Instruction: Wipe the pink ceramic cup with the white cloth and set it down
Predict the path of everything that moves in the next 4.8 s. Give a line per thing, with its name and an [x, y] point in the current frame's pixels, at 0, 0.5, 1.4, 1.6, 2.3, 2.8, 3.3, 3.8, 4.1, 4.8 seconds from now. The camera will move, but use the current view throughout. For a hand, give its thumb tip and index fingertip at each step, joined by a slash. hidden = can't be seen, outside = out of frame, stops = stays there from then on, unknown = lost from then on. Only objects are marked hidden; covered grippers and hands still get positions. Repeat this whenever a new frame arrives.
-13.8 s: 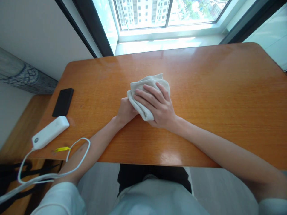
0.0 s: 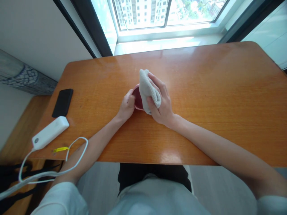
pink ceramic cup: [139, 97] [133, 80] [125, 104] [123, 110] [135, 96] [141, 90] [147, 94] [141, 95] [133, 93] [145, 82]
white folded cloth: [149, 91] [135, 104] [140, 96] [133, 99] [131, 105] [156, 87] [161, 88] [151, 89] [147, 97] [149, 99]
left hand: [138, 90]/[141, 91] [151, 113]/[139, 94] unknown
right hand: [148, 100]/[145, 78] [134, 118]/[118, 111] [141, 120]/[137, 87] [133, 124]/[132, 92] [135, 130]/[128, 101] [152, 94]/[152, 73] [159, 86]/[149, 80] [151, 100]/[148, 77] [142, 113]/[135, 91] [138, 113]/[131, 93]

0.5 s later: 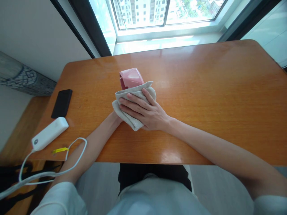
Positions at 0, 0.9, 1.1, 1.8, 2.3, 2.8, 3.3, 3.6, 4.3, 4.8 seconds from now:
pink ceramic cup: [131, 80] [124, 104] [122, 111] [134, 96] [140, 90] [146, 94] [140, 95] [132, 93] [144, 82] [145, 93]
white folded cloth: [134, 104] [138, 96] [132, 99] [130, 105] [155, 87] [160, 87] [150, 88] [146, 96] [148, 98] [148, 121]
right hand: [134, 118]/[117, 111] [139, 120]/[135, 87] [132, 124]/[130, 92] [134, 130]/[127, 102] [151, 94]/[150, 72] [158, 86]/[148, 79] [150, 100]/[147, 77] [141, 114]/[134, 91] [138, 113]/[130, 93] [139, 134]/[130, 118]

